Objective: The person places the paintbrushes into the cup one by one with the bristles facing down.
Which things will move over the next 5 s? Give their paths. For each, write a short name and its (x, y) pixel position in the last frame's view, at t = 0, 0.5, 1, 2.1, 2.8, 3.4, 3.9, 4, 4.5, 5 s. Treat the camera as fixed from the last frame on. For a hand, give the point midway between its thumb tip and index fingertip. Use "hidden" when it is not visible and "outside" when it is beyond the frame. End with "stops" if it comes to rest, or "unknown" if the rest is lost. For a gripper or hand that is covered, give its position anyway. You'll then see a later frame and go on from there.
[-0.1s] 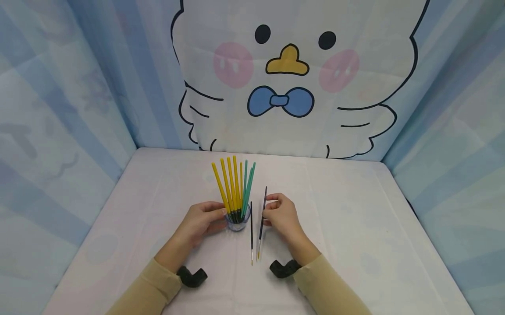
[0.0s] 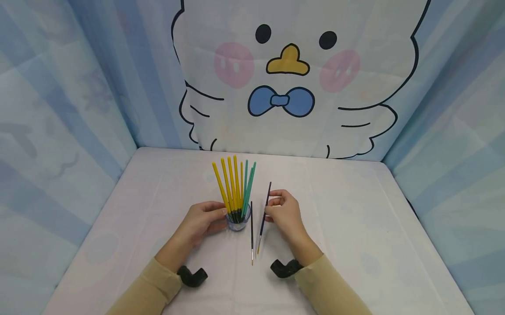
dark blue thin paintbrush: (264, 218) (269, 197) (262, 192) (254, 199) stops
right hand: (268, 200) (276, 184) (269, 182) (258, 194) (262, 202) (256, 213) (253, 217) (254, 217) (259, 217) (259, 216)

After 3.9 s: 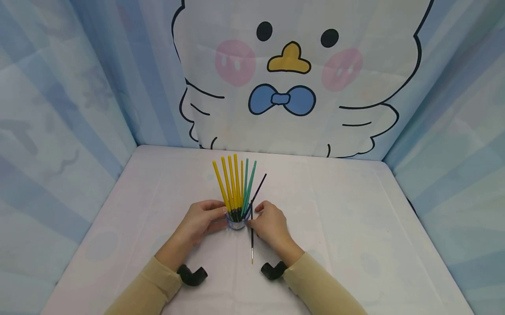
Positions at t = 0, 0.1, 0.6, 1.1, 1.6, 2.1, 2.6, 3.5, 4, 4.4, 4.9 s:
black thin paintbrush: (252, 231) (252, 231) (257, 231) (259, 231) (260, 227) (267, 210) (274, 193) (258, 197) stops
right hand: (254, 216) (254, 216) (259, 216) (259, 215) (259, 211) (273, 195) (283, 184) (263, 192) (259, 194) stops

